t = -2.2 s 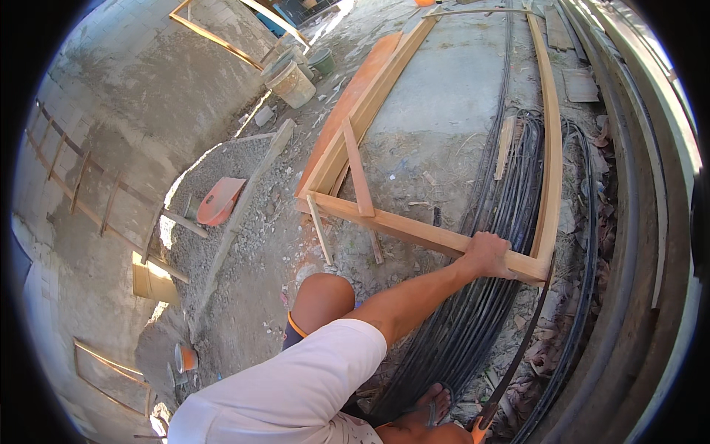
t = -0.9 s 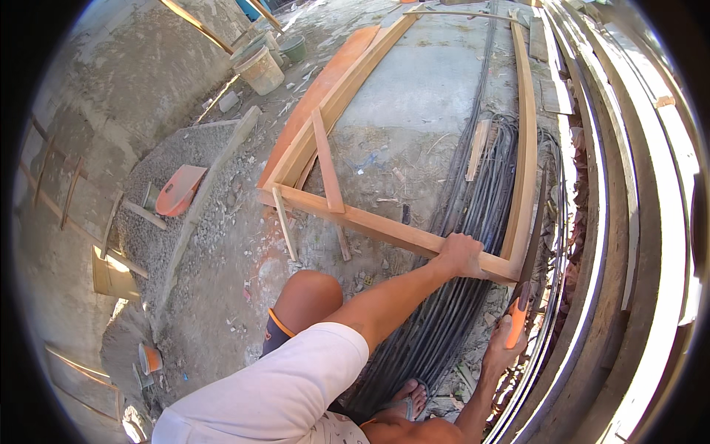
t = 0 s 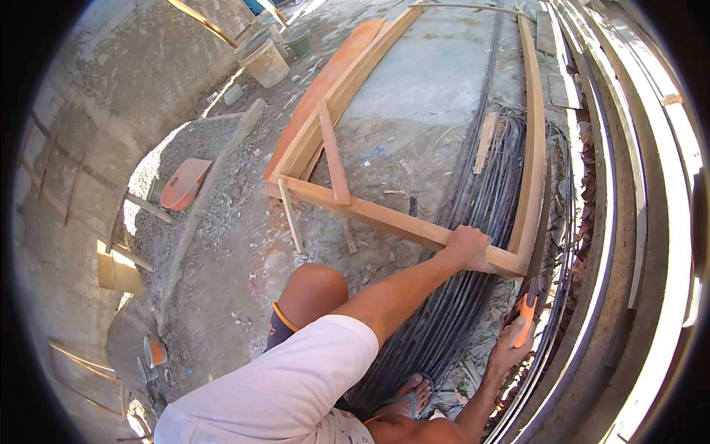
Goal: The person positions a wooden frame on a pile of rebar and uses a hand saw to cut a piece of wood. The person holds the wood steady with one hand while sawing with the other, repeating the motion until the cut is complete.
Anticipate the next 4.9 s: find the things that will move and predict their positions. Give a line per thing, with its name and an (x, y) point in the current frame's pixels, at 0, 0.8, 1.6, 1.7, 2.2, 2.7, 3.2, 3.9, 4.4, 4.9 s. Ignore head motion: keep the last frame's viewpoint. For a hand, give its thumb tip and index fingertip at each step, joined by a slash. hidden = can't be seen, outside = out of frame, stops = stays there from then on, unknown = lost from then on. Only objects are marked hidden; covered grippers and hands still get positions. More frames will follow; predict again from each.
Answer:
hand saw with orange handle: (534, 272) (533, 270) (533, 268) (534, 268) (532, 271) (534, 270) (531, 282) (509, 322) (515, 301) (515, 300)
right hand: (523, 317)/(513, 322) (522, 320)/(512, 324) (521, 319)/(511, 322) (521, 319)/(511, 323) (518, 330)/(507, 333) (523, 330)/(509, 339) (516, 332)/(520, 332) (490, 364)/(485, 359) (491, 358)/(485, 358) (491, 344)/(490, 343)

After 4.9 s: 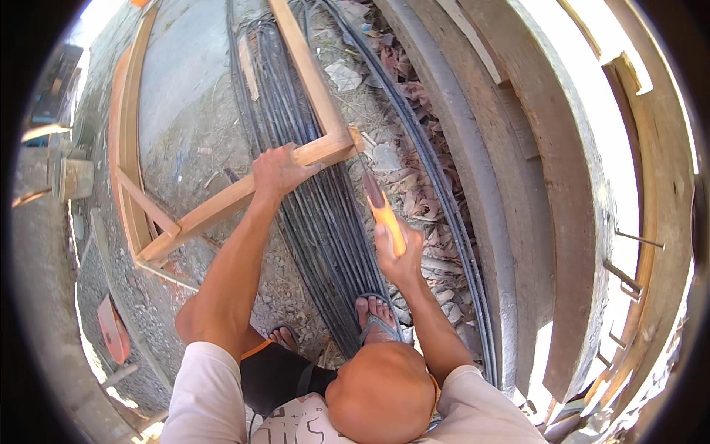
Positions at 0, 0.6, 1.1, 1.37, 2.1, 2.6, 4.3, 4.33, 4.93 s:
hand saw with orange handle: (367, 172) (374, 215) (375, 201) (385, 195) (361, 161) (370, 157) (394, 209) (391, 207) (387, 192)
right hand: (380, 231)/(382, 229) (390, 284)/(393, 270) (391, 259)/(391, 259) (404, 263)/(401, 250) (384, 220)/(384, 222) (386, 216)/(386, 220) (397, 242)/(398, 242) (397, 241)/(399, 241) (403, 233)/(407, 224)

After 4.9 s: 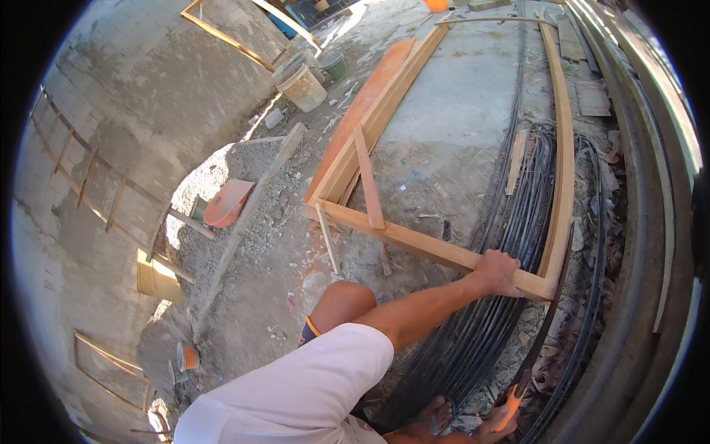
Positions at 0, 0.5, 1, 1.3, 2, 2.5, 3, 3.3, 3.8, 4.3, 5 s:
hand saw with orange handle: (536, 346) (534, 354) (527, 363) (530, 350) (517, 380) (509, 383) (506, 382) (547, 305) (549, 302) (557, 291) (505, 388)
right hand: (519, 383)/(524, 378) (510, 395)/(509, 389) (504, 404)/(498, 402) (507, 392)/(503, 392) (499, 410)/(496, 406) (473, 430)/(483, 417) (465, 432)/(476, 424) (509, 357)/(511, 361) (510, 356)/(516, 356) (522, 348)/(523, 347) (478, 426)/(483, 416)

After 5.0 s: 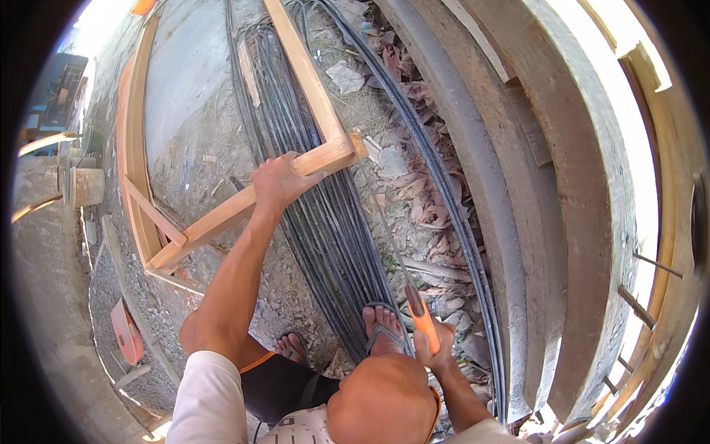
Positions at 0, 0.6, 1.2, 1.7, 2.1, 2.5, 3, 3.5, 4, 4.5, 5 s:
hand saw with orange handle: (401, 261) (415, 259) (400, 225) (411, 238) (415, 265) (386, 201) (385, 194) (382, 180) (378, 166) (375, 151) (367, 153)
right hand: (411, 314)/(410, 299) (431, 324)/(427, 307) (423, 281)/(421, 288) (427, 296)/(423, 294) (425, 293)/(420, 294) (412, 269)/(415, 288) (411, 258)/(413, 273) (407, 248)/(410, 267) (401, 237)/(403, 245) (403, 225)/(404, 242) (382, 221)/(386, 228)

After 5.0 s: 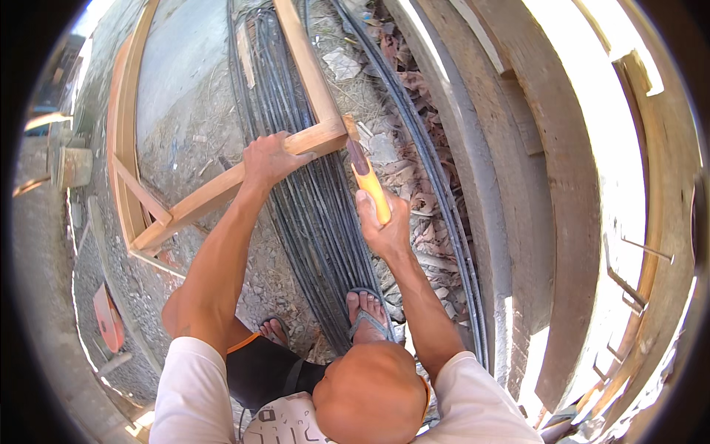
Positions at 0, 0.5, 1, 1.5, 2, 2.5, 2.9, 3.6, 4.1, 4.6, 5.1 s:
hand saw with orange handle: (353, 139) (340, 137) (349, 139) (360, 142) (357, 154) (355, 161) (376, 231) (356, 144) (364, 139) (362, 136) (367, 151)
right hand: (366, 206)/(370, 212) (362, 196)/(368, 208) (385, 204)/(386, 215) (383, 201)/(383, 213) (373, 223)/(375, 226) (365, 236)/(370, 234) (388, 297)/(389, 279) (359, 195)/(363, 202) (379, 200)/(383, 218) (385, 210)/(389, 232) (388, 216)/(389, 232)

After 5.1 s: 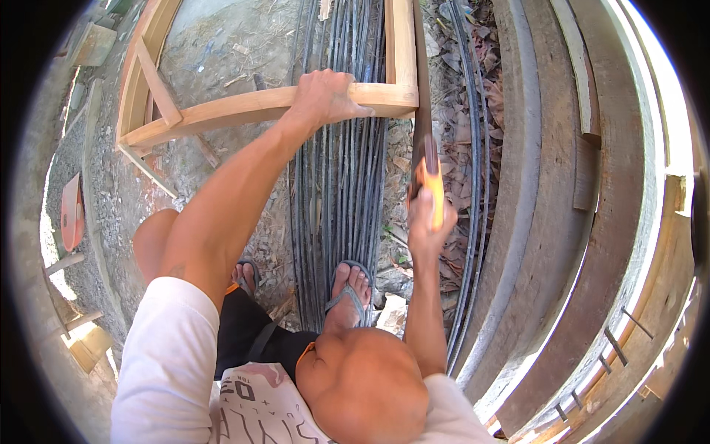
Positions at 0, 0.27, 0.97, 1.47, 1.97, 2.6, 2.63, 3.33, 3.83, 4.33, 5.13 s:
hand saw with orange handle: (425, 131) (408, 234) (403, 177) (399, 177) (398, 187) (409, 236) (409, 227) (425, 117) (422, 117) (420, 125) (406, 237)
left hand: (366, 115)/(344, 90) (359, 117)/(336, 92) (359, 115)/(334, 89) (355, 114)/(330, 86) (354, 116)/(332, 88) (358, 115)/(335, 92) (357, 115)/(334, 93) (366, 111)/(344, 87) (365, 112)/(341, 87) (365, 113)/(342, 86) (357, 118)/(335, 92)
right hand: (421, 202)/(412, 218) (399, 301)/(397, 288) (394, 242)/(398, 229) (386, 246)/(389, 244) (390, 248)/(392, 241) (402, 305)/(401, 291) (404, 303)/(402, 290) (421, 167)/(414, 194) (417, 168)/(411, 190) (412, 180)/(407, 195) (401, 284)/(404, 260)

